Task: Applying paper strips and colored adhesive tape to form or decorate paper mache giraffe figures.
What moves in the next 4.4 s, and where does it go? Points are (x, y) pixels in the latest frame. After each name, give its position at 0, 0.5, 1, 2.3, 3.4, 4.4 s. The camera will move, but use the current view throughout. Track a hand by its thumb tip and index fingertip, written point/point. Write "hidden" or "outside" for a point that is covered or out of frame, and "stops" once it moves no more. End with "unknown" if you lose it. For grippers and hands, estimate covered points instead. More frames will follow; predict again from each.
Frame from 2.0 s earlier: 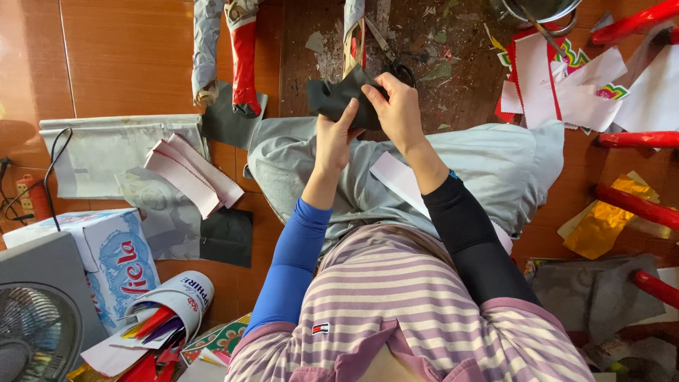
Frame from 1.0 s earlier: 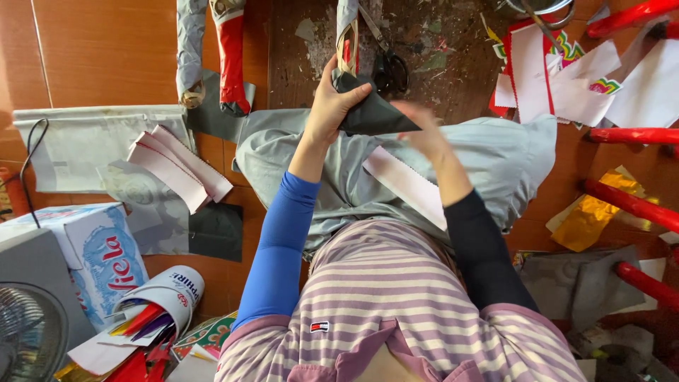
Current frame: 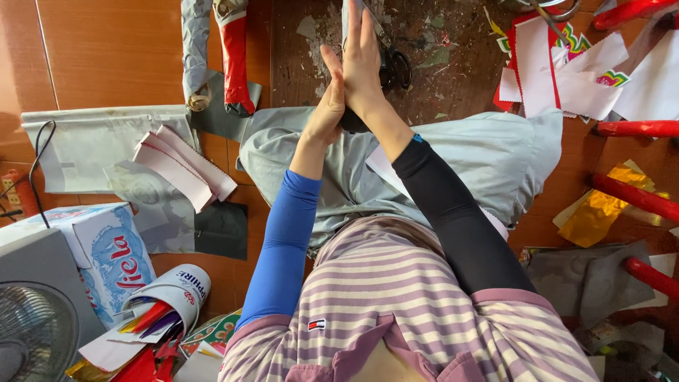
gray paper mache animal figure with red legs: (348, 16) (349, 34) outside outside outside (346, 2)
red paper strip with white back: (384, 167) (411, 181) (430, 150) (427, 115) (428, 113) (424, 89)
left hand: (332, 74)/(351, 65) (363, 86)/(355, 67) (362, 90)/(354, 71) (340, 55)/(348, 46) (313, 104)/(330, 98) (314, 98)/(320, 98)
right hand: (319, 47)/(353, 0) (398, 155)/(413, 148) (429, 143)/(429, 138) (366, 95)/(349, 77) (342, 112)/(323, 89) (381, 92)/(373, 89)

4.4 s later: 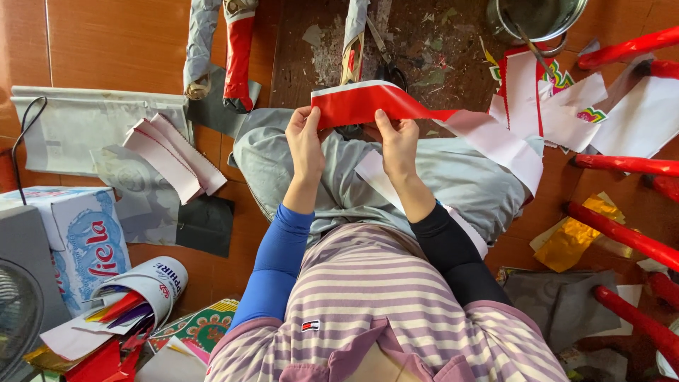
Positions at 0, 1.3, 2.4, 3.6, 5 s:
gray paper mache animal figure with red legs: (355, 23) (355, 33) (368, 28) (252, 9) (372, 18)
red paper strip with white back: (424, 112) (436, 114) (396, 110) (388, 43) (386, 96)
left hand: (314, 108)/(320, 109) (364, 118)/(346, 92) (333, 109)/(291, 82) (388, 85)/(394, 71) (365, 113)/(343, 70)
right hand: (379, 110)/(372, 106) (379, 109)/(371, 109) (348, 91)/(342, 92) (376, 99)/(369, 94) (354, 66)/(342, 79)

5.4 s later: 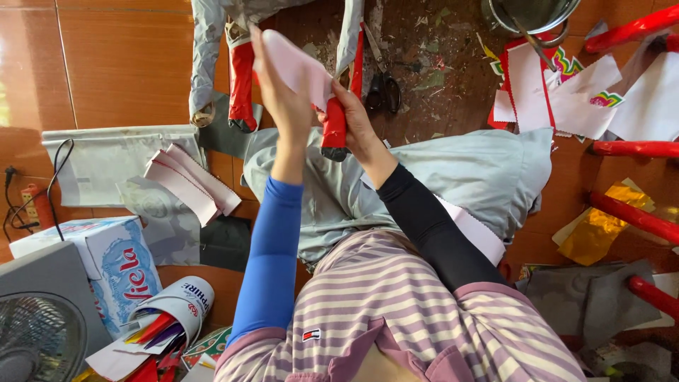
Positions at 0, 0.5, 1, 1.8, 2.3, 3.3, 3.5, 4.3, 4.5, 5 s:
gray paper mache animal figure with red legs: (265, 6) (262, 7) (262, 6) outside outside outside outside outside outside outside
black paper piece: (334, 153) (332, 152) (330, 151) (340, 161) (332, 167) (332, 179) (334, 183) (320, 176) (318, 177) (333, 186)
red paper strip with white back: (313, 85) (365, 66) (358, 90) (344, 103) (336, 144) (333, 101) (334, 94) (348, 57) (332, 66) (338, 86)
left hand: (310, 64)/(262, 33) (395, 83)/(402, 52) (348, 100)/(328, 78) (352, 117)/(317, 68) (375, 17)/outside (354, 113)/(321, 59) (342, 99)/(296, 45) (338, 69)/(316, 37) (334, 75)/(313, 42) (330, 36)/outside
right hand: (335, 80)/(324, 84) (351, 97)/(348, 92) (395, 93)/(389, 100) (338, 72)/(334, 77) (350, 84)/(352, 83) (338, 52)/(320, 66) (338, 55)/(321, 66) (353, 72)/(348, 78) (340, 61)/(333, 71) (341, 21)/(324, 33)

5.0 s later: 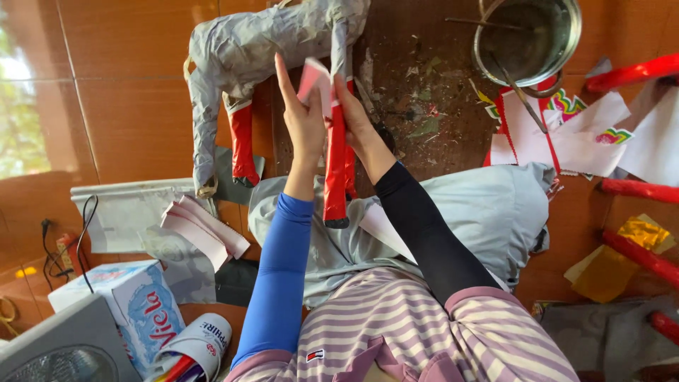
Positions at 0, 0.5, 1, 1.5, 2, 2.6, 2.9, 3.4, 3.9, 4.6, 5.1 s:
gray paper mache animal figure with red legs: (274, 40) (267, 51) (261, 63) (246, 71) (238, 78) (240, 68) (250, 54) (245, 57) (251, 61) (312, 113) (290, 153)
black paper piece: (336, 223) (330, 223) (330, 223) (330, 223) (330, 223) (330, 223) (330, 223) (330, 223) (338, 226) (527, 117) (517, 143)
red paper strip with white back: (335, 133) (330, 153) (329, 152) (335, 151) (331, 153) (323, 144) (328, 136) (329, 164) (336, 153) (504, 75) (496, 97)
long glue stick: (520, 93) (487, 101) (467, 106) (350, 125) (478, 64) (577, 35) stops
left hand: (325, 93)/(281, 56) (333, 80)/(333, 69) (326, 81)/(327, 63) (328, 96)/(326, 67) (328, 109)/(321, 65) (306, 72)/(323, 55) (325, 88)/(312, 72) (335, 105)/(316, 89) (220, 196)/(232, 184) (335, 156)/(331, 133) (253, 199)/(251, 197)
right hand: (334, 78)/(321, 89) (509, 113)/(508, 94) (472, 119)/(459, 127) (391, 132)/(382, 121) (466, 106)/(454, 99) (332, 105)/(336, 105) (344, 102)/(340, 105) (326, 86)/(329, 91) (357, 83)/(330, 89) (562, 85)/(530, 78) (377, 220)/(377, 219)

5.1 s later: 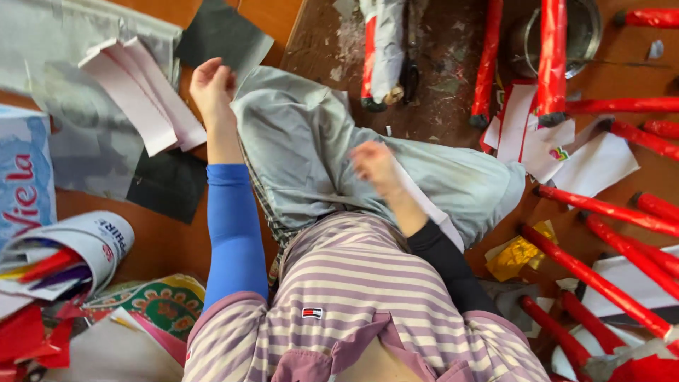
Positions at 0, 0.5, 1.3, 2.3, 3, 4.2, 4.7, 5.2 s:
dark gray paper square: (223, 40) (223, 40) (248, 16) (250, 29) (360, 115) (480, 84) stops
left hand: (223, 66)/(221, 62) (239, 69)/(233, 65) (301, 31)/(298, 30) (289, 9)/(285, 9) (348, 157)/(348, 141) (424, 205)/(439, 201) (415, 194)/(433, 192) (415, 196)/(434, 196)
right hand: (356, 157)/(356, 156) (300, 208)/(303, 210) (333, 187)/(331, 184) (315, 170)/(316, 173) (387, 107)/(386, 112) (549, 179)/(545, 179) unknown

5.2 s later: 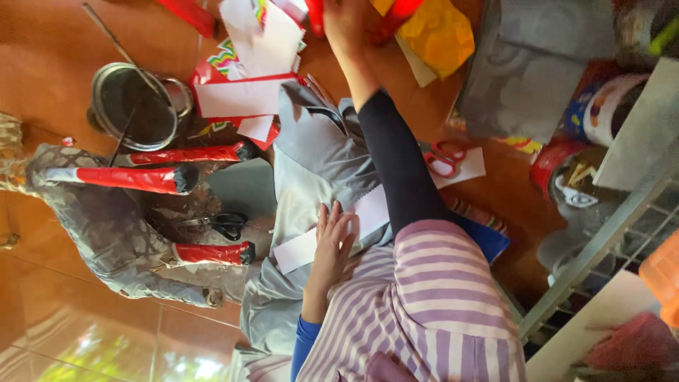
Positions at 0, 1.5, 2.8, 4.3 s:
white booklet with blue cover: hidden outside outside (192, 294)
clear plastic cover sheet: hidden hidden (220, 349) outside
left hand: (352, 236)/(353, 216) (358, 221)/(356, 203) (196, 330)/(200, 331) outside
right hand: outside outside (208, 359)/(136, 349) (155, 234)/(142, 221)

